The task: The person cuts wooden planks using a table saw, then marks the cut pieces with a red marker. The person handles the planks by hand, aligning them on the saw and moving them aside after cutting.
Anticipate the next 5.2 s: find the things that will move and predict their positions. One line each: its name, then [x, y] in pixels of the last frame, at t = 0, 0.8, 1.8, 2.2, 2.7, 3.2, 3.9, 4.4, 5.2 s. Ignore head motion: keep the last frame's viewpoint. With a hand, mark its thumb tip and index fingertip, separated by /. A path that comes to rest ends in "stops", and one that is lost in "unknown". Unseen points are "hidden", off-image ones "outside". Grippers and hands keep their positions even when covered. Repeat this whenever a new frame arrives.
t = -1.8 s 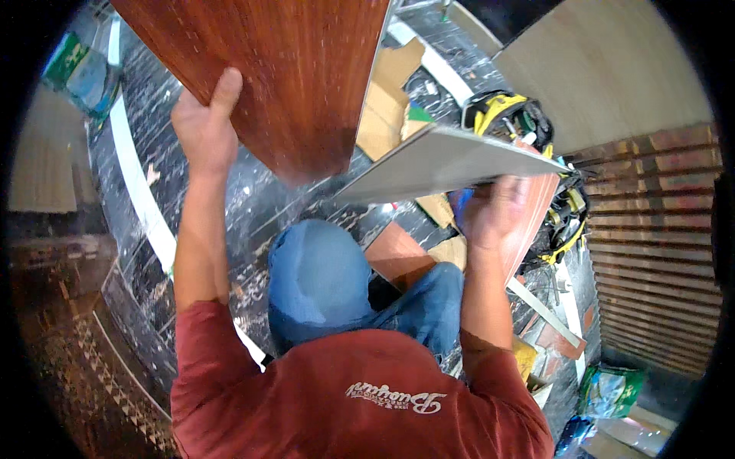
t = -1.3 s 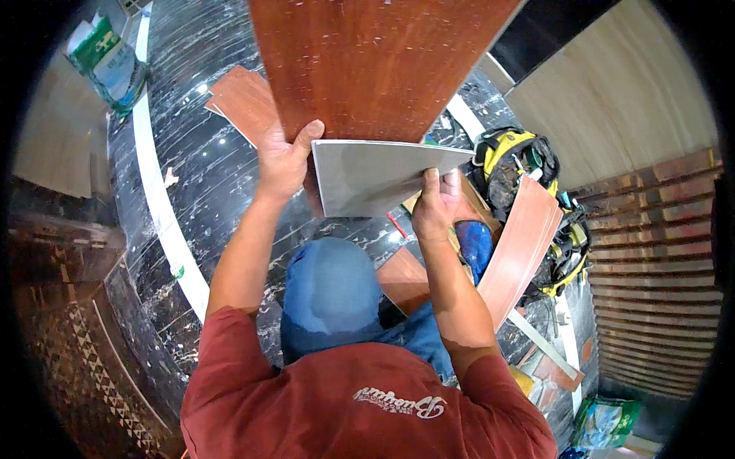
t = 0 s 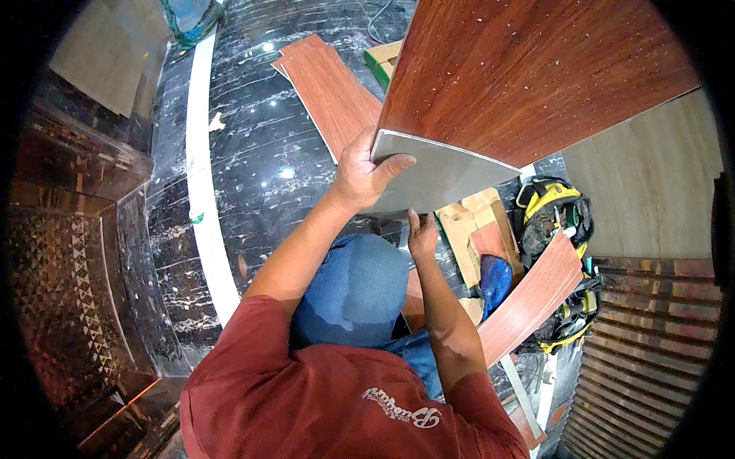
grey-backed short plank: [434, 174] [412, 175] [425, 178] [434, 180] [427, 178] [430, 177] [423, 166] [423, 177] [423, 180]
long wood-grain plank: [505, 80] [436, 79] [470, 97] [560, 40] [544, 64] [533, 70] [509, 85] [458, 99] [414, 47]
red marker pencil: [447, 247] [447, 247] [460, 224] [522, 266] [411, 219] [412, 189] [435, 192] [539, 219] [601, 243]
left hand: [415, 160]/[402, 136] [402, 159]/[388, 132] [403, 168]/[391, 147] [414, 168]/[402, 149] [408, 162]/[405, 146] [415, 168]/[406, 148] [410, 165]/[405, 144] [408, 163]/[397, 142] [392, 160]/[382, 139]
right hand: [412, 213]/[421, 210] [409, 211]/[424, 205] [449, 238]/[453, 230] [476, 280]/[474, 269] [427, 218]/[439, 209] [429, 196]/[441, 187] [419, 199]/[423, 182] [514, 224]/[524, 215] [570, 234]/[581, 226]

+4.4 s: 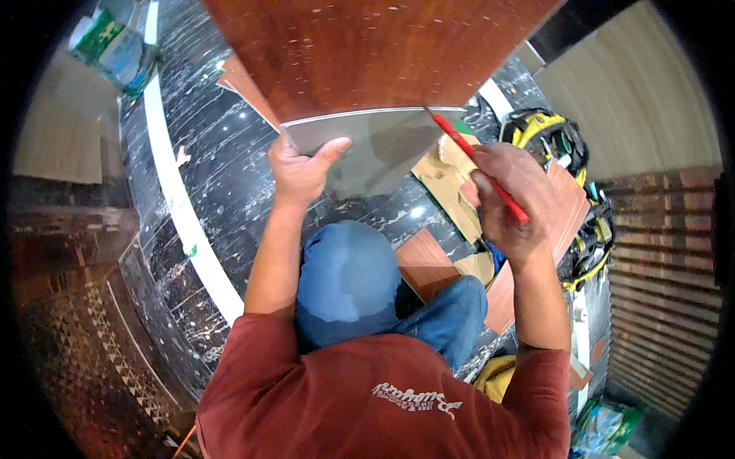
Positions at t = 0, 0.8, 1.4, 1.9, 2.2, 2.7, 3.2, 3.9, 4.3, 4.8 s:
grey-backed short plank: [367, 149] [373, 151] [357, 150] [342, 163] [326, 163] [312, 160] [328, 153] [333, 161] [338, 167] [345, 168]
long wood-grain plank: [373, 55] [315, 21] [510, 29] [547, 145] [491, 177] [490, 183] stops
red marker pencil: [477, 164] [580, 171] [538, 152] [541, 212] [541, 231] [540, 251] [544, 299] [541, 283] [558, 280] [583, 283]
short wood-grain plank: [563, 212] [563, 212] [563, 212] [563, 212] [563, 212] [563, 212] [563, 212] [563, 212] [615, 250] [646, 243]
left hand: [345, 139]/[328, 122] [332, 142]/[316, 123] [310, 146]/[295, 131] [296, 162]/[283, 150] [281, 160]/[270, 151] [267, 146]/[255, 146] [283, 143]/[266, 138] [283, 160]/[272, 154] [295, 165]/[285, 154] [300, 172]/[292, 161]
right hand: [473, 173]/[479, 161] [550, 168]/[560, 156] [501, 123]/[491, 115] [575, 136]/[566, 145] [513, 173]/[510, 182] [531, 244]/[528, 244] [520, 283]/[530, 287] [516, 277]/[528, 279] [532, 264]/[543, 274] [564, 274]/[564, 280]

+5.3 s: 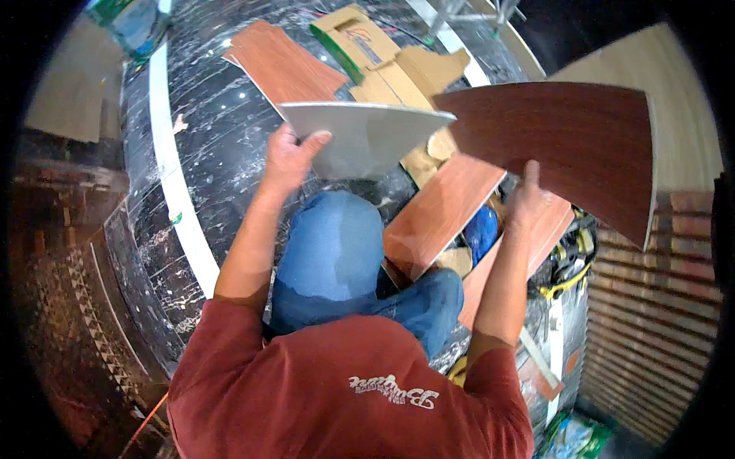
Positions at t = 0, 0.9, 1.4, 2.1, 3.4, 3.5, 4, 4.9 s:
grey-backed short plank: [362, 135] [367, 136] [366, 142] [348, 133] [305, 140] [306, 142] [313, 152] [367, 139]
red marker pencil: hidden hidden [436, 153] [426, 161] [527, 286] [527, 284] [532, 284] [488, 157]
short wood-grain plank: [563, 143] [397, 105] [415, 116] [410, 143] [540, 390] stops
medium wood-grain plank: [542, 235] [542, 235] [542, 235] [542, 235] [519, 239] [520, 239] [519, 248] [540, 59]
left hand: [326, 134]/[323, 122] [341, 135]/[328, 113] [335, 135]/[324, 120] [306, 131]/[297, 117] [259, 121]/[256, 114] [261, 121]/[258, 116] [269, 135]/[265, 138] [342, 139]/[329, 106]
right hand: [532, 163]/[544, 158] [420, 157]/[406, 142] [407, 165]/[402, 168] [398, 173]/[396, 172] [507, 271]/[518, 277] [508, 269]/[520, 276] [516, 273]/[515, 276] [477, 138]/[490, 123]

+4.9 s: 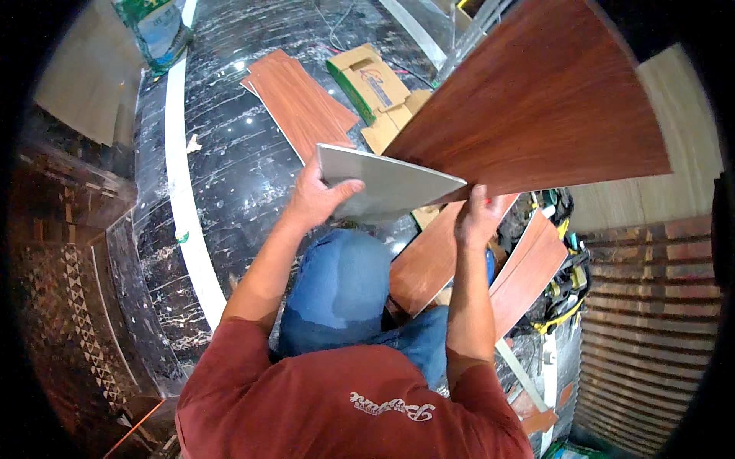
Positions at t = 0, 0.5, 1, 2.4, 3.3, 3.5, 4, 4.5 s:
red marker pencil: [488, 203] [447, 211] [410, 218] [426, 214] [452, 213] [478, 231] [358, 204] [355, 198]
medium wood-grain plank: [540, 115] [437, 114] [382, 137] [458, 117] [396, 113] [390, 117] [440, 127] [443, 127]
left hand: [361, 184]/[349, 152] [359, 178]/[351, 159] [352, 181]/[340, 159] [355, 210]/[339, 189] [352, 176]/[346, 152] [349, 178]/[347, 162] [357, 186]/[356, 171] [357, 187]/[356, 173]
right hand: [479, 186]/[491, 172] [435, 197]/[425, 178] [422, 206]/[406, 192] [411, 213]/[413, 210] [412, 220]/[424, 202] [444, 228]/[453, 215] [359, 235]/[356, 202] [359, 224]/[352, 195]

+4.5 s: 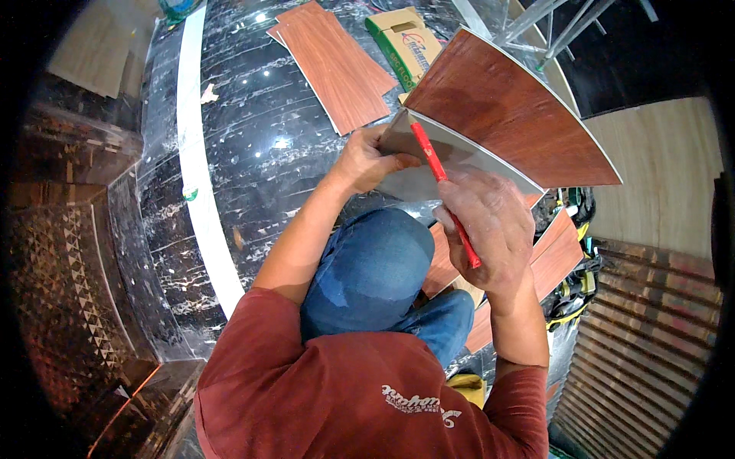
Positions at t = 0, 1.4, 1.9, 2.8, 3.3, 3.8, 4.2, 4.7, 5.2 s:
grey-backed short plank: [454, 158] [431, 163] [434, 165] [447, 164] [422, 166] [399, 154] [367, 159] [347, 153] [362, 153]
red marker pencil: [443, 189] [535, 246] [536, 248] [444, 194] [598, 249] [496, 222] [556, 214] [537, 253] [534, 320]
medium wood-grain plank: [511, 115] [447, 95] [455, 101] [476, 113] [419, 97] [514, 157] [534, 189] [505, 214] [505, 214]
medium wood-grain plank: [554, 255] [554, 255] [554, 255] [554, 255] [554, 255] [554, 255] [554, 255] [554, 255] [565, 290]
left hand: [413, 163]/[413, 147] [405, 157]/[400, 136] [405, 156]/[405, 138] [406, 160]/[408, 147] [391, 155]/[387, 133] [368, 150]/[364, 129] [344, 150]/[344, 136] [320, 131]/[315, 127] [338, 128]/[333, 117]
right hand: [439, 219]/[445, 187] [525, 271]/[544, 255] [528, 265]/[542, 255] [450, 227]/[460, 205] [580, 235]/[596, 212] [493, 203]/[493, 194] [552, 204]/[550, 208] [527, 246]/[527, 248] [523, 304]/[525, 312]

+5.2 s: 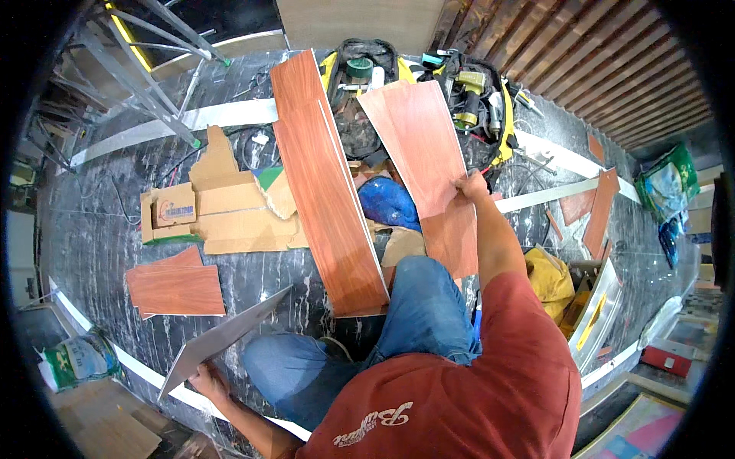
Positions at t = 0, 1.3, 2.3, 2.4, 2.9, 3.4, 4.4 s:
grey-backed short plank: [220, 339] [217, 344] [228, 326] [229, 324] [230, 314] [229, 318] [239, 296]
red marker pencil: [485, 171] hidden hidden [268, 267] [283, 270] [278, 278] hidden
medium wood-grain plank: [427, 166] [125, 264] [173, 339] [171, 332] [172, 310] [172, 324] [177, 288]
left hand: [195, 361]/[190, 353] [212, 358]/[192, 349] [218, 353]/[207, 346] [217, 352]/[206, 346] [212, 354]/[202, 348] [216, 352]/[205, 346] [217, 356]/[198, 347]
right hand: [457, 180]/[470, 177] [248, 262]/[247, 257] [261, 297]/[252, 284] [267, 302]/[259, 285] [282, 302]/[276, 287] [280, 307]/[270, 292] [287, 286]/[282, 275]

